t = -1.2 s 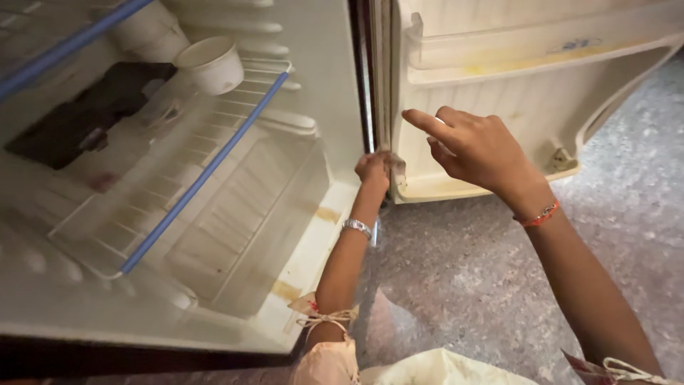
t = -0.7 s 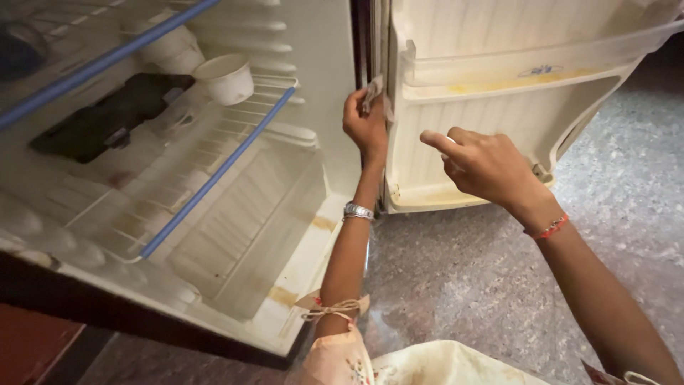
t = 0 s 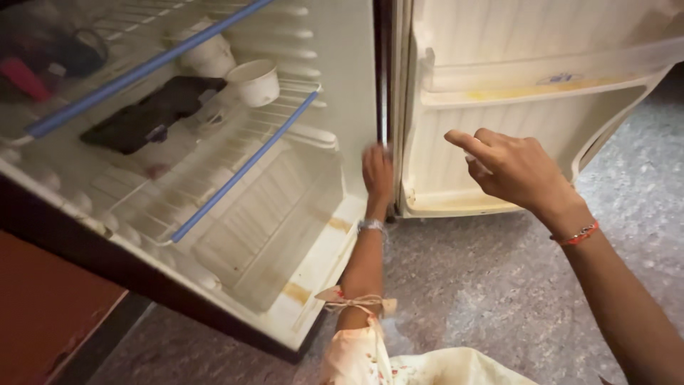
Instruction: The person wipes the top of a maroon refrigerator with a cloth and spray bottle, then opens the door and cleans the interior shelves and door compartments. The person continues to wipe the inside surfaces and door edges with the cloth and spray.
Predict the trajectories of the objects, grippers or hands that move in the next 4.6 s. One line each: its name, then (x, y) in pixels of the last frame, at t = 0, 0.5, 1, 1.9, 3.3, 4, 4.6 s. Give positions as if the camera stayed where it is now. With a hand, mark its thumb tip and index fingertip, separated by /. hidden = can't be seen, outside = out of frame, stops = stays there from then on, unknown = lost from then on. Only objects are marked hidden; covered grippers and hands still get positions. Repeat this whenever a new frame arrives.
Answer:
small grey-white cloth: (387, 156) (389, 181) (386, 81) (386, 134) (385, 176) (386, 177) (386, 230)
small clear spray bottle with white nozzle: (472, 156) (465, 163) (458, 165) (437, 186) (439, 182) (428, 184) (440, 180)
left hand: (386, 153)/(384, 147) (388, 177)/(388, 171) (389, 93)/(381, 86) (387, 133)/(384, 119) (384, 174)/(385, 166) (386, 179)/(383, 167) (384, 223)/(384, 221)
right hand: (475, 161)/(453, 135) (465, 170)/(442, 150) (460, 170)/(433, 150) (433, 190)/(408, 167) (436, 185)/(416, 167) (427, 187)/(406, 171) (439, 183)/(416, 164)

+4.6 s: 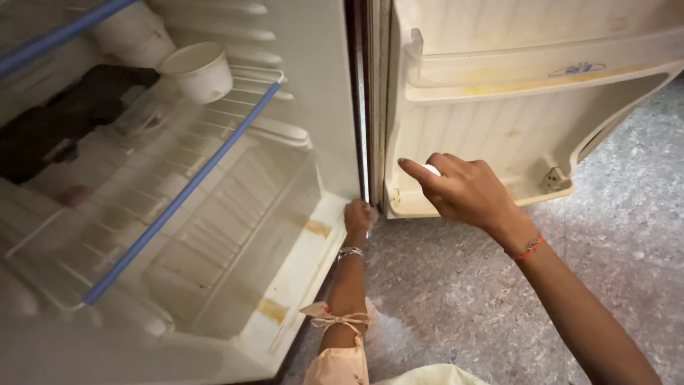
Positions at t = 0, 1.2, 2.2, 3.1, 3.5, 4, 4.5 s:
small grey-white cloth: (370, 217) (352, 215) (315, 194) (279, 333) (334, 216) (281, 305) (331, 247)
small clear spray bottle with white nozzle: (433, 178) (439, 180) (336, 198) (299, 272) (286, 270) (283, 281) (264, 312)
left hand: (368, 210)/(367, 207) (347, 218)/(348, 216) (334, 206)/(343, 201) (288, 275)/(301, 268) (285, 261)/(283, 254) (279, 269)/(251, 254) (263, 301)/(232, 285)
right hand: (430, 180)/(404, 159) (443, 186)/(409, 159) (319, 191)/(311, 195) (310, 263)/(307, 257) (338, 215)/(336, 206) (304, 284)/(300, 267) (318, 271)/(320, 239)

